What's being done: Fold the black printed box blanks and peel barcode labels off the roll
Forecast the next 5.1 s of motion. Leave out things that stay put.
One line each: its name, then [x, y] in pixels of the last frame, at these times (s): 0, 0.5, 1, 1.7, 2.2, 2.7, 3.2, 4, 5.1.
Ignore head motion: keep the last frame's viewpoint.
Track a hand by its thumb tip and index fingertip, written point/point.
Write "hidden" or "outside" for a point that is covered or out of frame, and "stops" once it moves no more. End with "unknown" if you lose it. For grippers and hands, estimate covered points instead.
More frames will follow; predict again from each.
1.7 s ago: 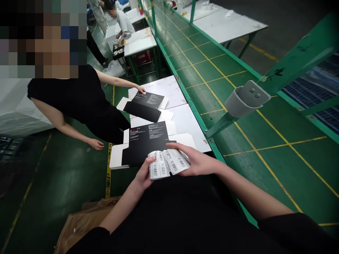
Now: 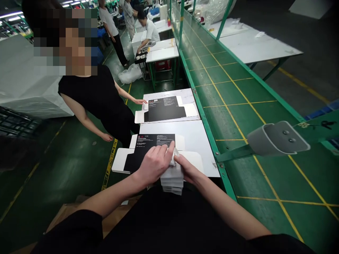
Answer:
roll of white barcode labels: [173, 169] [173, 166] [170, 169] [162, 173] [161, 179] [162, 181] [169, 181] [153, 168] [132, 150]
left hand: [169, 156]/[174, 142] [182, 170]/[178, 147] [163, 173]/[170, 159] [164, 177]/[164, 165] [168, 169]/[171, 179] [165, 174]/[173, 183] unknown
right hand: [173, 155]/[162, 155] [174, 158]/[167, 156] [167, 170]/[165, 165] [173, 171]/[169, 173] [166, 180]/[163, 184] [172, 171]/[169, 166] [169, 183]/[168, 178] [151, 170]/[153, 161] [137, 148]/[144, 138]

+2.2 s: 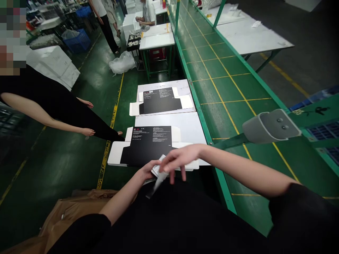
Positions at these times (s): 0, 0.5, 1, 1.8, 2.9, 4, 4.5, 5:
roll of white barcode labels: [159, 170] [160, 172] [166, 171] [150, 160] [129, 142] [130, 148] [132, 147] [133, 150]
right hand: [166, 171]/[162, 174] [170, 162]/[166, 157] [167, 173]/[166, 168] [149, 162]/[151, 153] [134, 141]/[141, 131] [133, 152]/[133, 148] [134, 150]/[133, 145] [136, 153]/[135, 148]

